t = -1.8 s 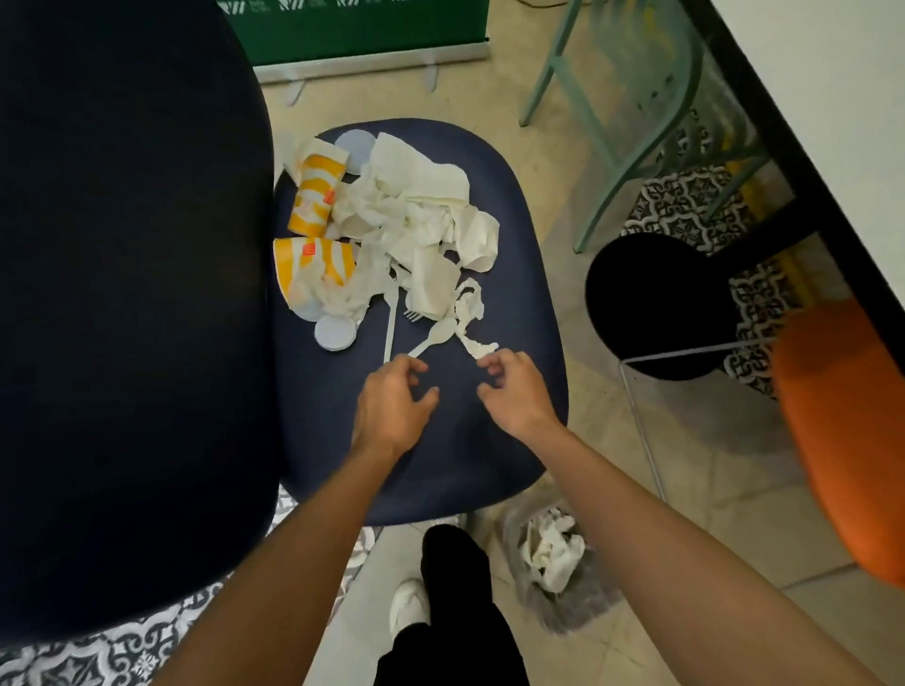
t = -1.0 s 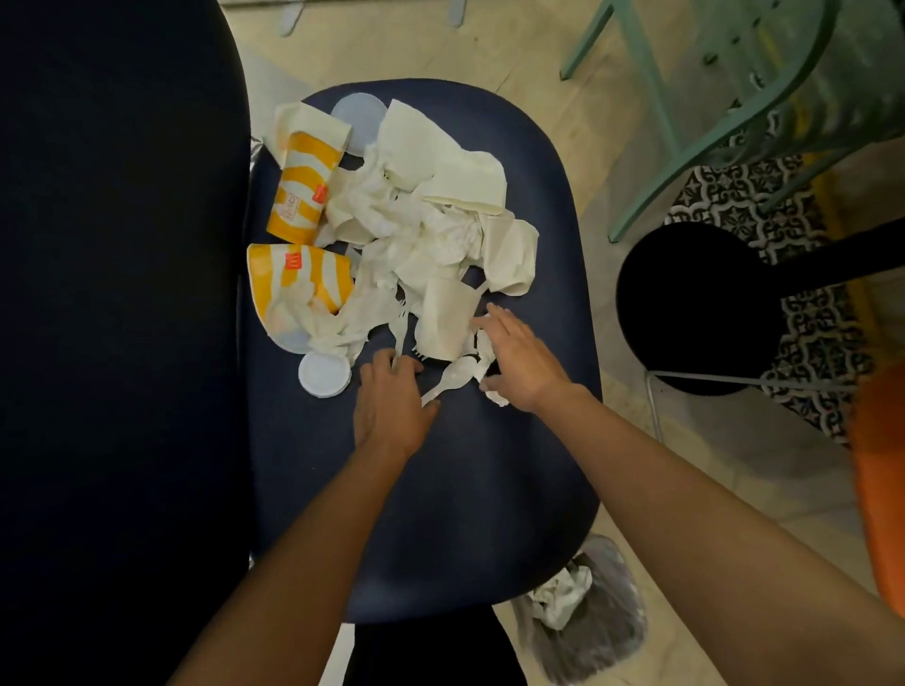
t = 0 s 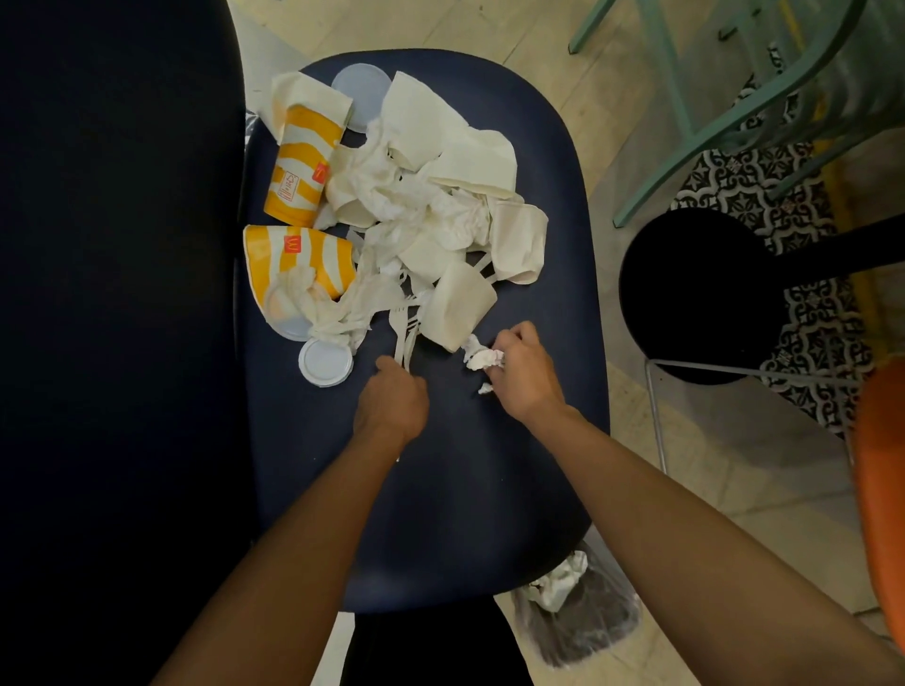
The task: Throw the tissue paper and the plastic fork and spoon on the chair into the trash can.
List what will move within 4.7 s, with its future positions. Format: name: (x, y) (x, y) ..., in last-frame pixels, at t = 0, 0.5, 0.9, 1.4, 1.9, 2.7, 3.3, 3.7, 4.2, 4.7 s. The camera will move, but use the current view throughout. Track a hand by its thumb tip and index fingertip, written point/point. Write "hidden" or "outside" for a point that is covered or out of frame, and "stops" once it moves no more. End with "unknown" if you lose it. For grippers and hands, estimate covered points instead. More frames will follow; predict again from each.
white plastic fork and spoon: (404, 344) (396, 342) (353, 297) (343, 303) (400, 338) (515, 522) (589, 595) (571, 565) hidden hidden
small twisted white tissue: (482, 358) (491, 322) hidden hidden hidden hidden hidden hidden hidden hidden
crushed white paper cup: (457, 306) (454, 305) (456, 296) (481, 297) (488, 350) (567, 525) (607, 621) (592, 583) (573, 571) (563, 577)
left hand: (408, 371)/(393, 375) (397, 351)/(389, 381) (350, 312)/(348, 330) (340, 315)/(330, 328) (406, 347)/(394, 360) (521, 548)/(494, 582) (590, 637)/(573, 627) (566, 603)/(555, 579) (562, 586)/(548, 561) (572, 639)/(573, 605)
right hand: (491, 361)/(496, 356) (504, 332)/(476, 318) (413, 288)/(493, 303) (451, 317)/(498, 312) (489, 344)/(500, 339) (571, 525)/(580, 512) (609, 623)/(616, 609) (590, 587)/(604, 578) (565, 581)/(586, 563) (573, 615)/(587, 599)

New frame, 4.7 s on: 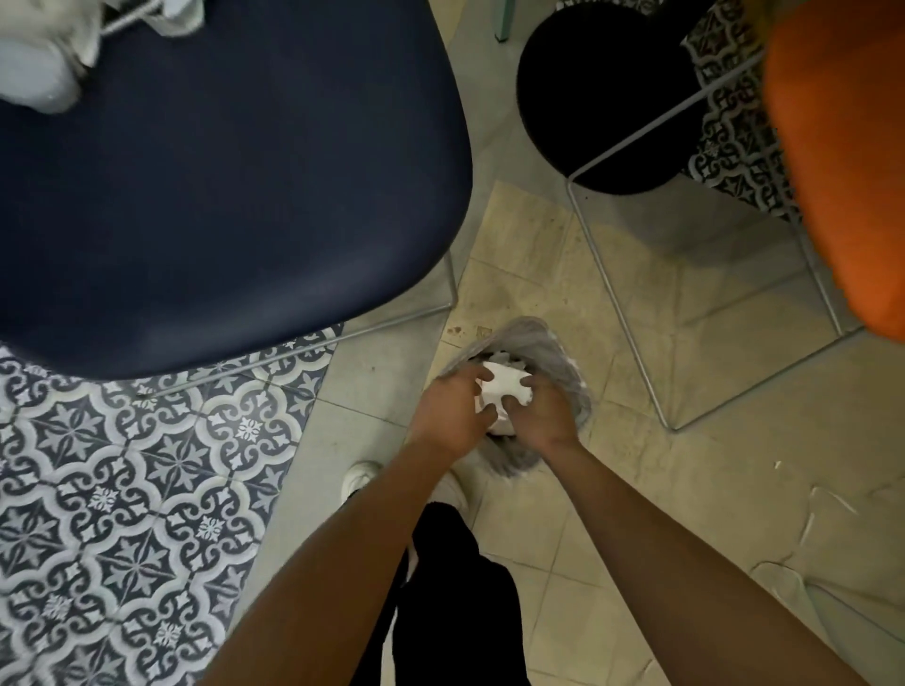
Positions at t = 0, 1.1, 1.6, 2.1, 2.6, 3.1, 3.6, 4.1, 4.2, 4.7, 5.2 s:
small white plastic sauce cup: (47, 91) (47, 91) (47, 91) (65, 90) (68, 108) (59, 83) hidden hidden hidden hidden outside
white plastic spoons and fork: outside outside outside outside (180, 47) outside outside outside outside outside outside
left hand: (492, 404)/(489, 373) (174, 134)/(142, 99) (71, 46)/outside (61, 65)/(23, 29) (85, 95)/outside (70, 69)/(6, 14) outside outside outside outside outside
right hand: (501, 397)/(519, 383) (288, 130)/(316, 101) outside (219, 16)/outside (205, 48)/(176, 22) (162, 1)/outside outside outside outside outside outside

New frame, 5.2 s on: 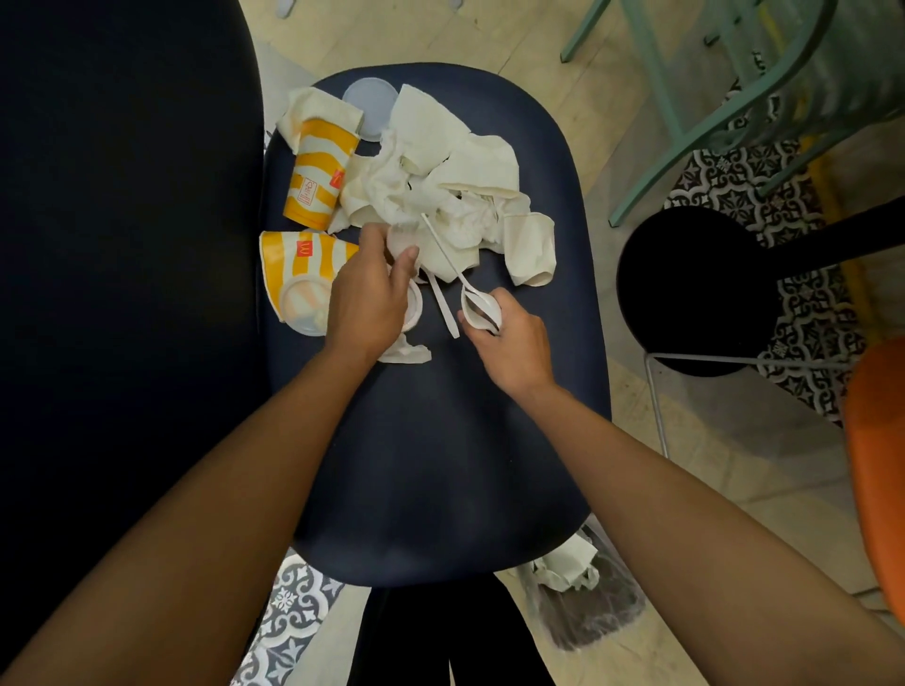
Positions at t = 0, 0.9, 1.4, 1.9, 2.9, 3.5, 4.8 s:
small white plastic sauce cup: (407, 304) (481, 487) (559, 649) (589, 644) hidden hidden hidden
white plastic spoons and fork: (479, 307) (530, 424) (602, 564) (611, 598) (574, 539) (587, 544) hidden
white plastic fork: hidden (456, 432) (546, 581) (579, 591) (562, 548) hidden hidden
left hand: (412, 241)/(393, 240) (463, 414)/(456, 418) (545, 564)/(540, 576) (577, 586)/(570, 581) (568, 546)/(556, 534) (580, 584)/(573, 553) (588, 605)/(579, 576)
right hand: (462, 314)/(483, 323) (524, 442)/(534, 424) (595, 587)/(596, 564) (607, 618)/(608, 592) (574, 562)/(578, 548) (583, 567)/(590, 549) (582, 584)/(585, 567)

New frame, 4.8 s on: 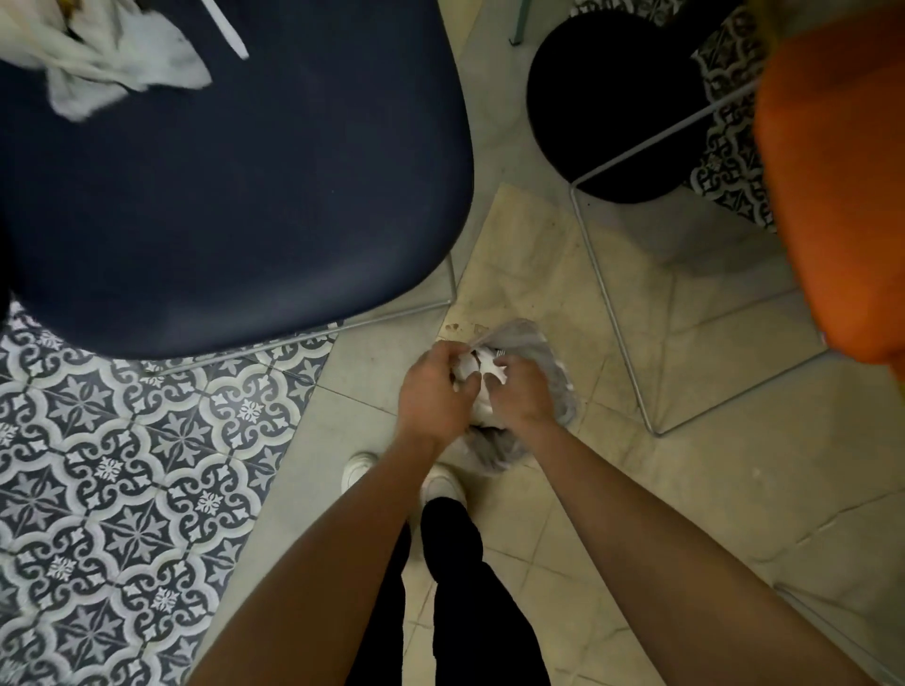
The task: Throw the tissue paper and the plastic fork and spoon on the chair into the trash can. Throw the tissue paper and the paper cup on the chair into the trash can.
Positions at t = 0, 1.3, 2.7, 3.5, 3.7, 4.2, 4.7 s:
crumpled white tissue: (120, 59) (120, 59) outside outside outside outside (43, 54)
clear round plastic lid: (3, 6) (3, 6) (3, 6) outside outside outside outside
left hand: (474, 370)/(464, 346) (155, 27)/outside outside/(55, 0) outside outside outside outside
right hand: (483, 374)/(491, 362) (224, 16)/outside (52, 27)/(31, 31) outside outside outside outside

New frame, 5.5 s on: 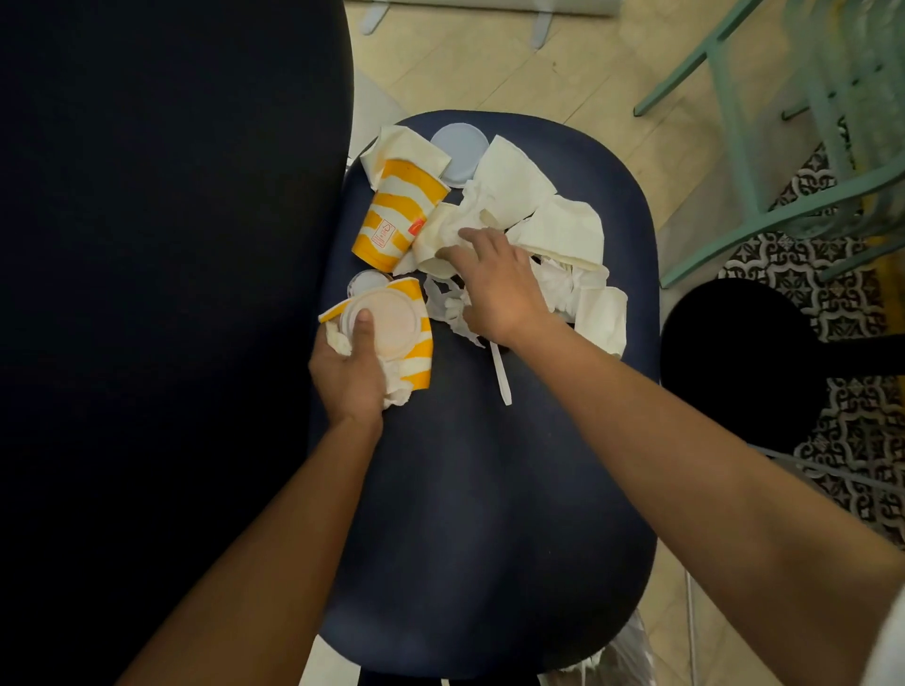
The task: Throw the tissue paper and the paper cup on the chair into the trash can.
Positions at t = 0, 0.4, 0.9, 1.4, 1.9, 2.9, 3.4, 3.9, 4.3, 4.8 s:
crumpled white tissue: (392, 386) (397, 396) (408, 399) (404, 401) (407, 401) (407, 426) (406, 423) (410, 432) (424, 461) (445, 524)
clear round plastic lid: (382, 324) (393, 330) (404, 332) (400, 334) (403, 340) (405, 360) (405, 360) (409, 366) (424, 387) (447, 442)
flattened yellow striped paper cup: (396, 332) (409, 344) (417, 348) (414, 351) (416, 357) (420, 378) (421, 380) (425, 388) (446, 420) (476, 501)
long crumpled white tissue: (481, 223) (478, 245) (477, 255) (465, 292) (446, 304) (510, 358) (549, 420) (483, 397) (539, 456) (607, 560)
white plastic fork: (501, 372) (501, 372) (501, 372) (501, 372) (501, 372) hidden hidden (488, 349) (523, 375) (597, 476)
crushed white paper cup: (514, 317) (514, 317) (514, 317) (514, 317) (514, 317) (512, 310) (496, 296) (489, 295) stops
left hand: (363, 307)/(351, 307) (375, 313)/(362, 310) (385, 315)/(373, 312) (379, 318)/(366, 315) (383, 322)/(371, 318) (384, 342)/(374, 344) (385, 342)/(375, 342) (389, 349)/(381, 349) (404, 372)/(395, 366) (430, 431)/(419, 418)
right hand: (475, 297)/(445, 242) (488, 290)/(465, 269) (481, 286)/(481, 280) (478, 272)/(502, 305) (424, 292)/(434, 277) (491, 367)/(497, 330) (488, 372)/(493, 339) (493, 365)/(496, 368) (503, 380)/(515, 380) (538, 414)/(556, 436)

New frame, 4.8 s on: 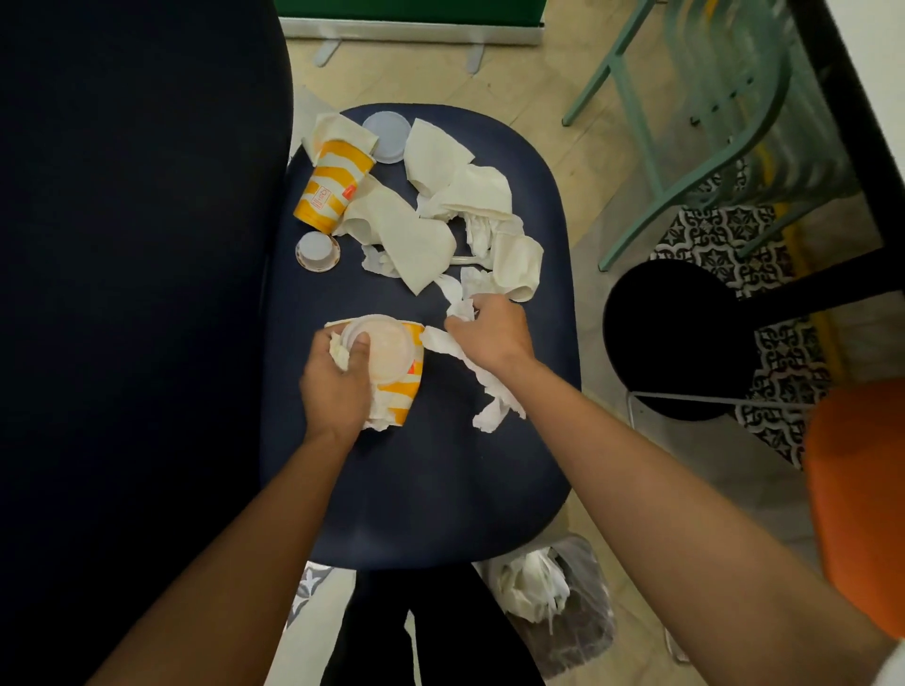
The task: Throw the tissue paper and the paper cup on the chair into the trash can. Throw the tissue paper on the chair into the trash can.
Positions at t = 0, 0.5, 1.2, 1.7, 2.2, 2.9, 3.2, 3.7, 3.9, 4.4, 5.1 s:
crumpled white tissue: (378, 413) (405, 514) outside (547, 663) (538, 626) hidden hidden hidden hidden hidden hidden
clear round plastic lid: (378, 348) (423, 439) (558, 607) (549, 600) hidden hidden hidden hidden hidden hidden hidden
flattened yellow striped paper cup: (392, 369) (430, 462) (552, 621) (546, 625) (532, 599) (540, 614) (528, 603) stops
long crumpled white tissue: (481, 378) (513, 475) (612, 630) (573, 621) (548, 588) (545, 569) (547, 583) stops
white plastic fork: (452, 291) (499, 432) (652, 638) (592, 613) (547, 576) hidden hidden hidden hidden hidden hidden
left hand: (358, 331)/(352, 328) (406, 419)/(399, 407) (545, 584)/(537, 574) (539, 601)/(530, 584) (537, 580)/(515, 558) (546, 606)/(520, 560) (543, 616)/(538, 583) (542, 615)/(540, 575) (514, 575)/(510, 537) (473, 393)/(459, 364) (478, 298)/(465, 274)
right hand: (451, 319)/(465, 333) (489, 403)/(489, 407) (603, 580)/(602, 581) (568, 602)/(568, 601) (541, 572)/(546, 570) (546, 592)/(549, 564) (562, 613)/(563, 577) (569, 589)/(566, 550) (549, 553)/(547, 515) (511, 385)/(512, 355) (487, 271)/(538, 252)

